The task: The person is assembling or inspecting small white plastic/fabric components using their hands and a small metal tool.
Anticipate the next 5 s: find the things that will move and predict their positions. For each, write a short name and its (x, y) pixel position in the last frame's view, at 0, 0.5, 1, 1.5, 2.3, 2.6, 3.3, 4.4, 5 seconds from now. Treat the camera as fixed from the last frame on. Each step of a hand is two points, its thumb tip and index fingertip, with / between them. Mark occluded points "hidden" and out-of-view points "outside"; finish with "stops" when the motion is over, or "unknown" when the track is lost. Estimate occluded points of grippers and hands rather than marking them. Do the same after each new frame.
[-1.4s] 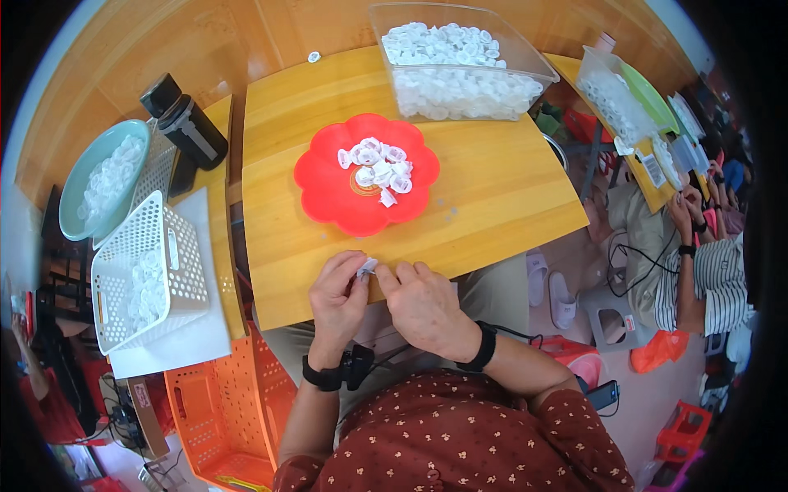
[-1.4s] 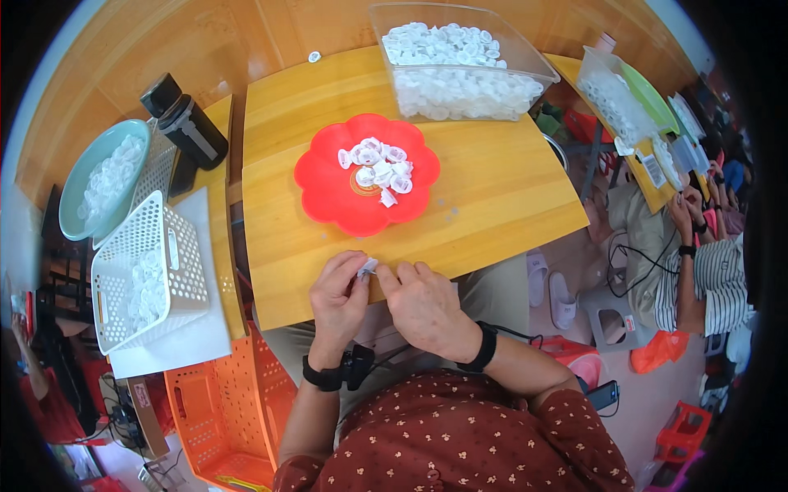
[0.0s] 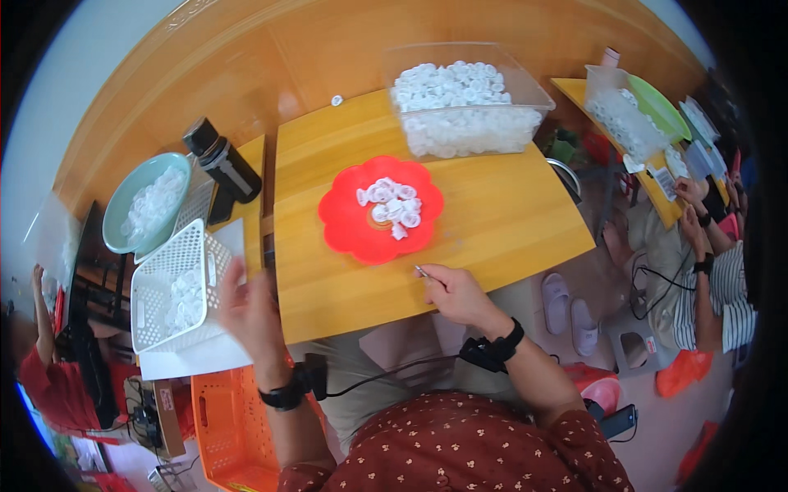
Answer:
small metal tweezers: (424, 273) (424, 271) (428, 271) (406, 288) (401, 308) (404, 306) (400, 307) (405, 302) (400, 299)
small white fabric rose: (399, 231) (395, 225) (381, 266) (391, 300) stops
left hand: (260, 276)/(235, 262) (403, 232)/(390, 230) (378, 267)/(382, 248) (388, 304)/(389, 286) (384, 303)/(388, 287) (384, 303)/(387, 286) (382, 303)/(387, 286) (390, 304)/(393, 289) (390, 304)/(392, 288)
right hand: (428, 282)/(418, 274) (428, 280)/(422, 276) (431, 280)/(422, 272) (399, 302)/(396, 301) (419, 320)/(397, 294) (415, 322)/(401, 297) (413, 321)/(395, 294) (420, 317)/(409, 301) (415, 319)/(410, 310)

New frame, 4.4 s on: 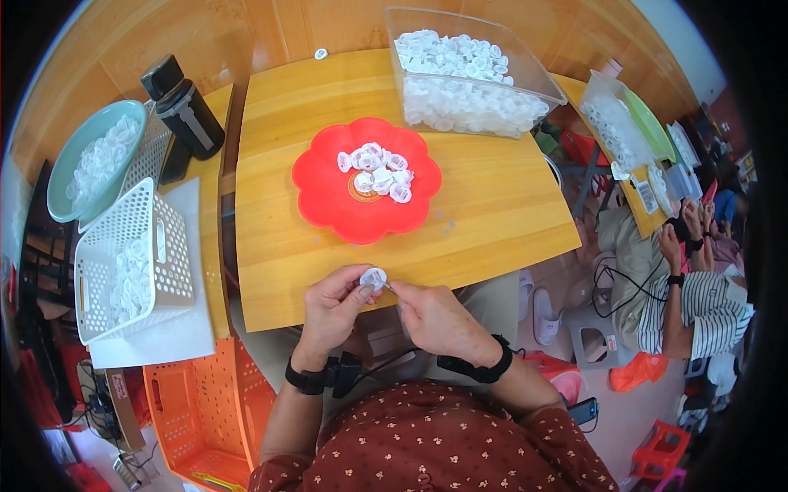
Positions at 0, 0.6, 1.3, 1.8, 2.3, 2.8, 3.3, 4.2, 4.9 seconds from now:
small metal tweezers: (388, 287) (380, 282) (383, 286) (379, 288) (387, 284) (381, 284) (383, 289) (376, 283) (408, 265)
left hand: (371, 288)/(373, 270) (369, 287)/(372, 270) (373, 289)/(370, 266) (372, 288)/(372, 271) (373, 290)/(374, 268) (374, 291)/(376, 269) (373, 291)/(376, 271) (364, 289)/(366, 267) (124, 284)/(139, 246)
right hand: (405, 304)/(391, 286) (398, 306)/(391, 295) (394, 304)/(379, 290) (386, 315)/(385, 296) (405, 309)/(399, 282) (409, 311)/(397, 282) (410, 315)/(407, 298) (391, 307)/(392, 295) (418, 277)/(403, 273)

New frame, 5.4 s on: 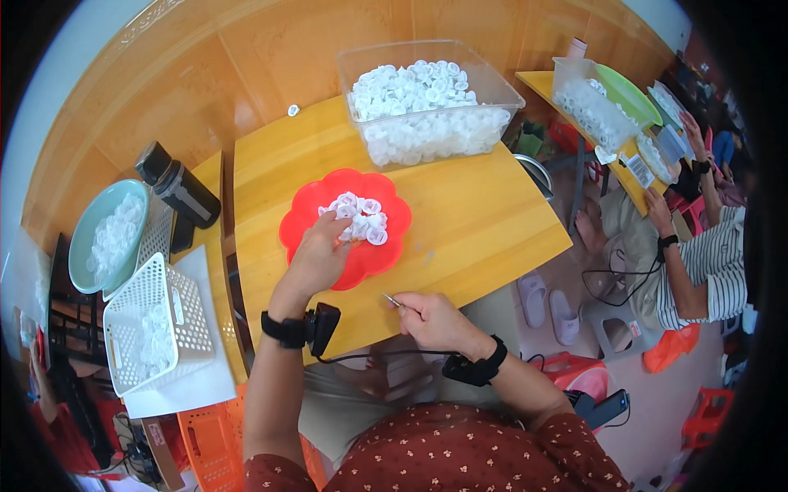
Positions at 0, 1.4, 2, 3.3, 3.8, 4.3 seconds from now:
small metal tweezers: (395, 301) (378, 314) (372, 331) (372, 321) stops
small white fabric rose: (343, 231) (361, 326) (357, 318) stops
left hand: (343, 242)/(344, 220) (356, 329)/(360, 312) (350, 324)/(351, 305) (356, 323)/(357, 305) (357, 324)/(355, 305) (362, 325)/(357, 307)
right hand: (404, 311)/(389, 309) (374, 324)/(375, 323) (383, 346)/(368, 320) (389, 336)/(373, 318) (384, 336)/(370, 322) (380, 340)/(368, 326)

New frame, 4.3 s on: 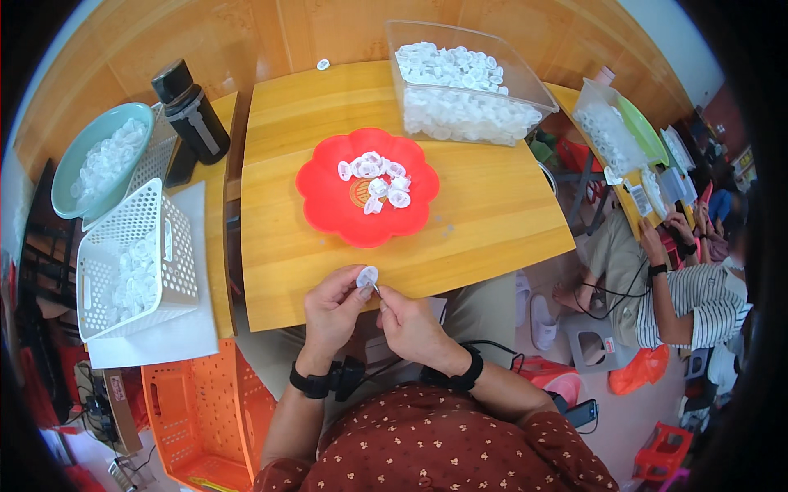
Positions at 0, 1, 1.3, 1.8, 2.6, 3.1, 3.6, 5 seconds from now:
small metal tweezers: (376, 288) (377, 288) (377, 288) (376, 288) (376, 283) (380, 274) (413, 263) (419, 255)
small white fabric rose: (367, 277) (369, 281) (369, 282) (371, 284) (365, 282) (349, 272) hidden hidden
left hand: (368, 288)/(366, 268) (369, 292)/(369, 269) (368, 291)/(370, 270) (368, 294)/(370, 275) (363, 292)/(366, 272) (355, 286)/(346, 264) (220, 240)/(231, 227) (315, 244)/(303, 235)
right hand: (385, 306)/(374, 291) (394, 310)/(389, 287) (401, 315)/(394, 291) (400, 314)/(399, 298) (395, 307)/(394, 297) (401, 289)/(387, 275) (421, 270)/(410, 268) (426, 266)/(413, 265)

